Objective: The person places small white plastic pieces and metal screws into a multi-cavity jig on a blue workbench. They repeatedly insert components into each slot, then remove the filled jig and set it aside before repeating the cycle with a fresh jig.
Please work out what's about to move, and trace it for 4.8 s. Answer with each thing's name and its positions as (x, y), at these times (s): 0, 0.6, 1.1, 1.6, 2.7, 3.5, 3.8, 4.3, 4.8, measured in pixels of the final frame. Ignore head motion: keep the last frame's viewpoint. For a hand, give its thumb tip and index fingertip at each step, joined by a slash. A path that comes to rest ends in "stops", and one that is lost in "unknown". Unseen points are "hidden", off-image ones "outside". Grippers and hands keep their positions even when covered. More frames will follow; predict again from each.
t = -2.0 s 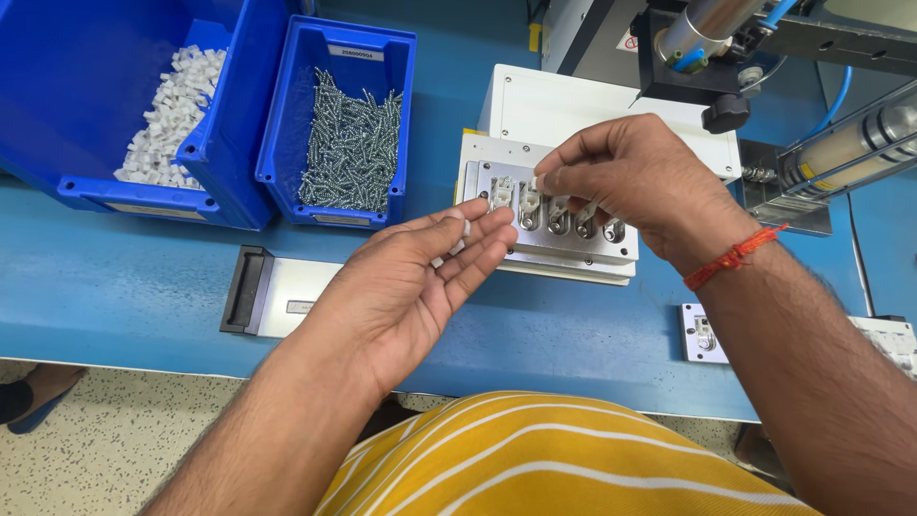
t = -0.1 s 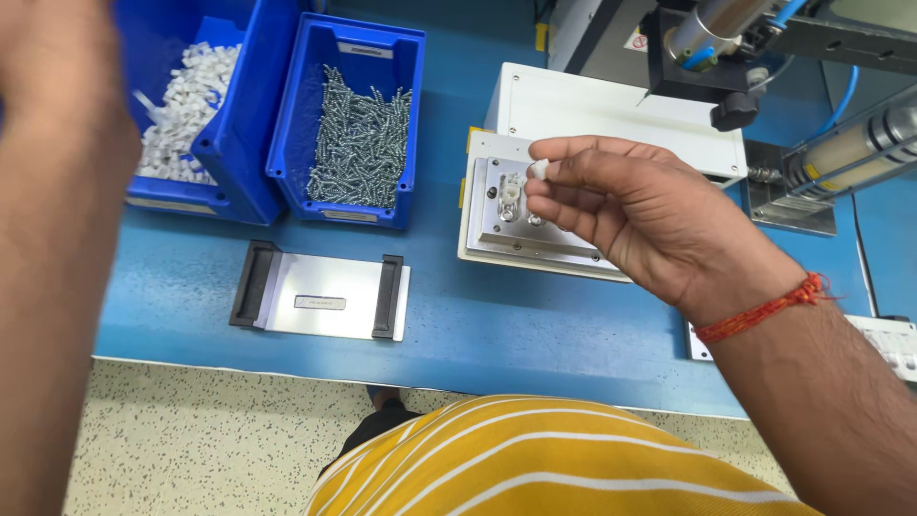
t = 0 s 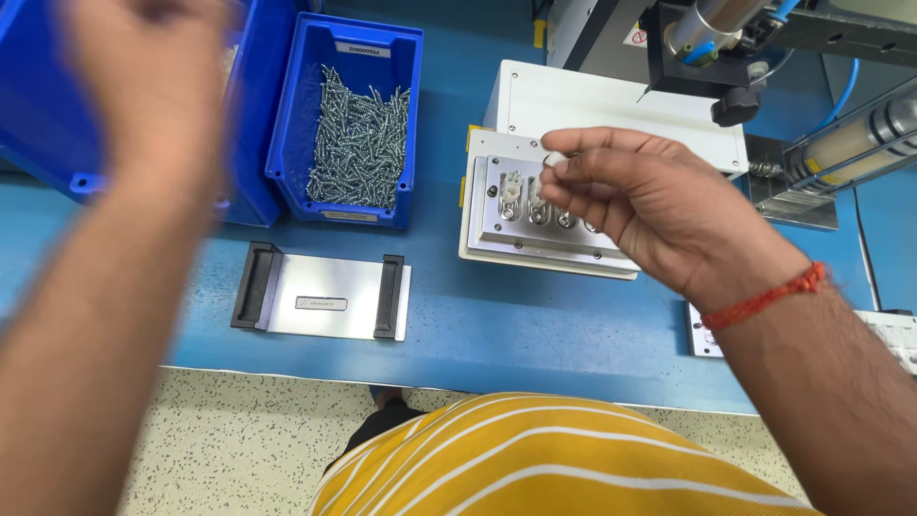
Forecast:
small white plastic piece: (553, 161) (513, 172) (510, 178) (509, 183) hidden hidden hidden hidden hidden
bunch of white switch assemblies: (537, 202) (537, 202) (537, 202) (537, 202) (613, 194) (509, 189) (525, 149) (75, 287) hidden
left hand: outside (501, 176)/(505, 182) (501, 171)/(496, 185) (506, 192)/(495, 183) (562, 217)/(557, 170) (475, 147)/(513, 143) (441, 137)/(499, 137) (33, 253)/(68, 226) outside
right hand: (572, 156)/(550, 146) (527, 166)/(528, 167) (522, 176)/(526, 172) (534, 183)/(539, 165) (595, 214)/(605, 175) (620, 218)/(629, 179) (509, 154)/(532, 92) (364, 261)/(356, 188) (441, 327)/(438, 282)

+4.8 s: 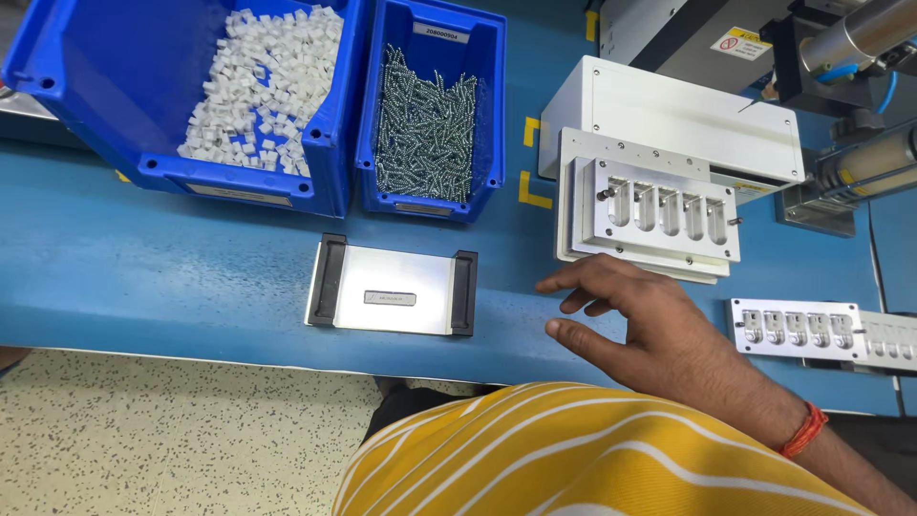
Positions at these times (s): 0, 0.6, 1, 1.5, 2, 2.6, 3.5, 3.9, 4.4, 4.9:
five-cavity metal jig plate: (666, 212) (665, 211) (686, 197) (884, 250) (880, 254) (874, 259) hidden hidden hidden hidden
five-cavity metal jig plate: (797, 328) (797, 328) (797, 328) (797, 328) (797, 328) (827, 317) (724, 222) (764, 233) stops
left hand: (27, 236)/(33, 213) (311, 302)/(298, 284) (323, 259)/(312, 238) (482, 321)/(473, 300) (527, 324)/(518, 304) (596, 293)/(575, 221) (590, 337)/(606, 217) (587, 339)/(592, 221) (543, 326)/(503, 263) (452, 146)/(436, 117)
right hand: (551, 333)/(539, 286) (659, 267)/(670, 170) (677, 258)/(681, 153) (815, 303)/(838, 223) unknown

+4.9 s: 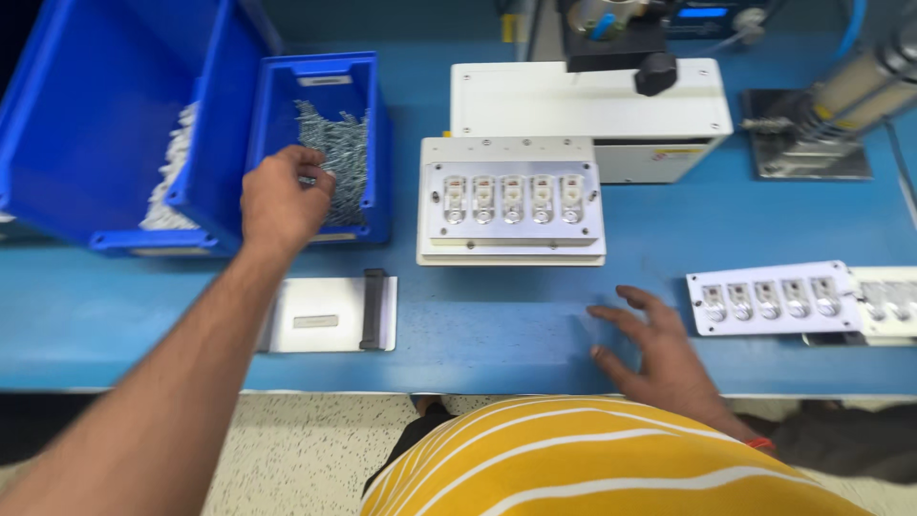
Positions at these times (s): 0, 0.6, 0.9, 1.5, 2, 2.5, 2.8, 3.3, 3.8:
handful of metal screws: hidden (334, 156) (320, 159) (309, 160) (310, 153) (318, 153) (316, 149) (322, 160) (319, 161)
left hand: (335, 174)/(321, 151) (361, 148)/(351, 135) (319, 127)/(329, 118) (308, 132)/(327, 130) (311, 125)/(325, 123) (317, 125)/(327, 131) (315, 124)/(326, 135) (326, 131)/(340, 136) (322, 125)/(338, 126)
right hand: (598, 347)/(595, 300) (568, 395)/(592, 317) stops

